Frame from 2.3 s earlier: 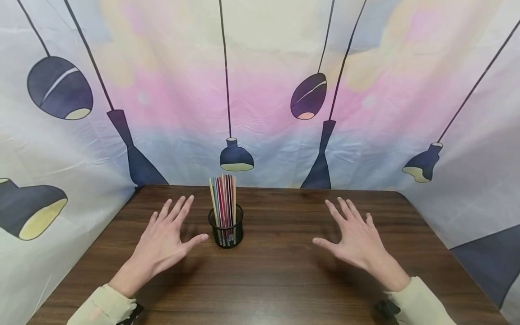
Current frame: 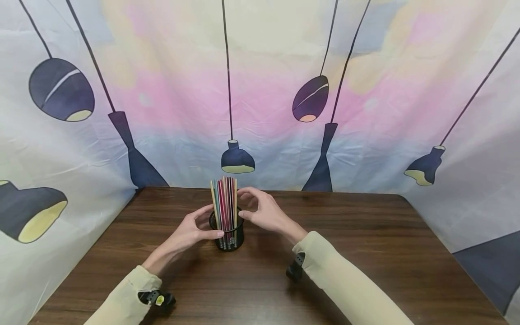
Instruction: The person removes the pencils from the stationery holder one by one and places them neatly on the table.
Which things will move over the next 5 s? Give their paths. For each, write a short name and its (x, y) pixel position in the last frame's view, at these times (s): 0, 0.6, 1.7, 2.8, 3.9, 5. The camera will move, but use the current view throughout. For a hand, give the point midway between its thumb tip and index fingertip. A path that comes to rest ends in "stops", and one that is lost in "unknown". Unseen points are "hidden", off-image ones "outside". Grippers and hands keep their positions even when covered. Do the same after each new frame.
yellow pencil: (236, 212) (236, 212) (235, 212) (234, 200) (260, 187) (276, 216)
right hand: (231, 203) (228, 202) (226, 203) (225, 185) (251, 172) (267, 202)

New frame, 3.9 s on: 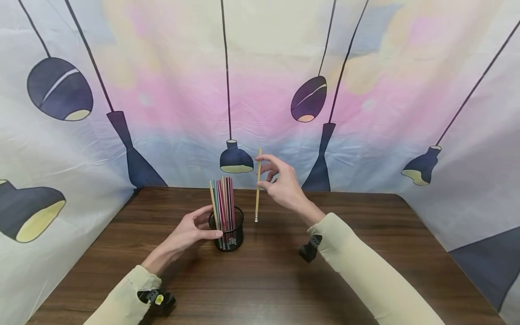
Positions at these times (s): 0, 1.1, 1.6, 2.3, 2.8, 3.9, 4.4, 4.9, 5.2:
yellow pencil: (258, 186) (274, 216) (273, 222) (271, 225) (269, 227) (266, 232) stops
right hand: (249, 171) (265, 202) (264, 208) (261, 211) (259, 214) (256, 220) (254, 221) stops

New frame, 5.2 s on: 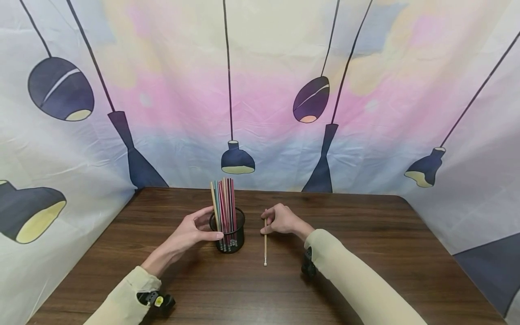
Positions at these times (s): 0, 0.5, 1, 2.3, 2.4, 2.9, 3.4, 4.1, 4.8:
right hand: (254, 225) (255, 226) (255, 227) (256, 225) (257, 225) (259, 222) (255, 218) (236, 210) (228, 206)

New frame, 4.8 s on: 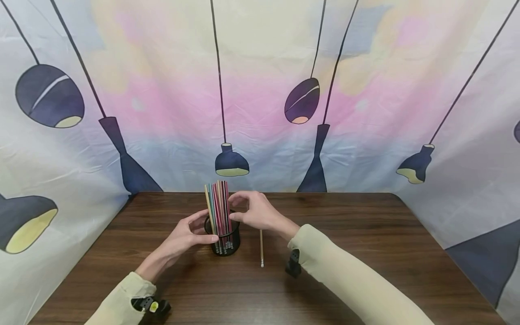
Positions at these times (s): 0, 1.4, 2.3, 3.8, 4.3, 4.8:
red pencil: hidden (229, 214) (228, 215) (231, 210) (231, 200) (232, 190)
right hand: (222, 209) (221, 203) (219, 205) (221, 197) (220, 188) (221, 179)

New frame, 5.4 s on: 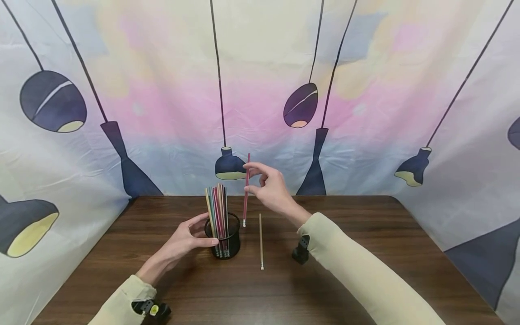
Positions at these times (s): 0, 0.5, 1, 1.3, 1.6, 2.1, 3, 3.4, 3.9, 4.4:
red pencil: (246, 190) (264, 204) (271, 218) (272, 226) (272, 230) (272, 234) (271, 238) (271, 240) stops
right hand: (235, 178) (252, 191) (261, 206) (261, 212) (261, 217) (261, 222) (259, 226) (258, 230) stops

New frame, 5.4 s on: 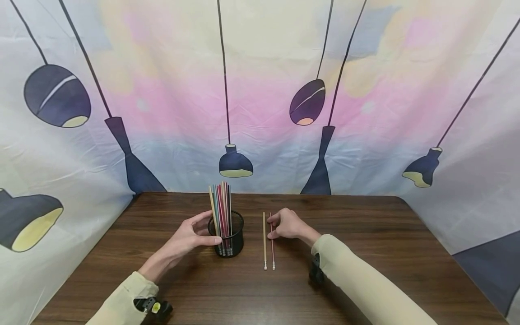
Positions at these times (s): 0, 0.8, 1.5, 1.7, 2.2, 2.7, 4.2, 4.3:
right hand: (261, 230) (261, 228) (259, 223) (255, 222) (246, 220) (238, 216) (221, 211) (220, 212)

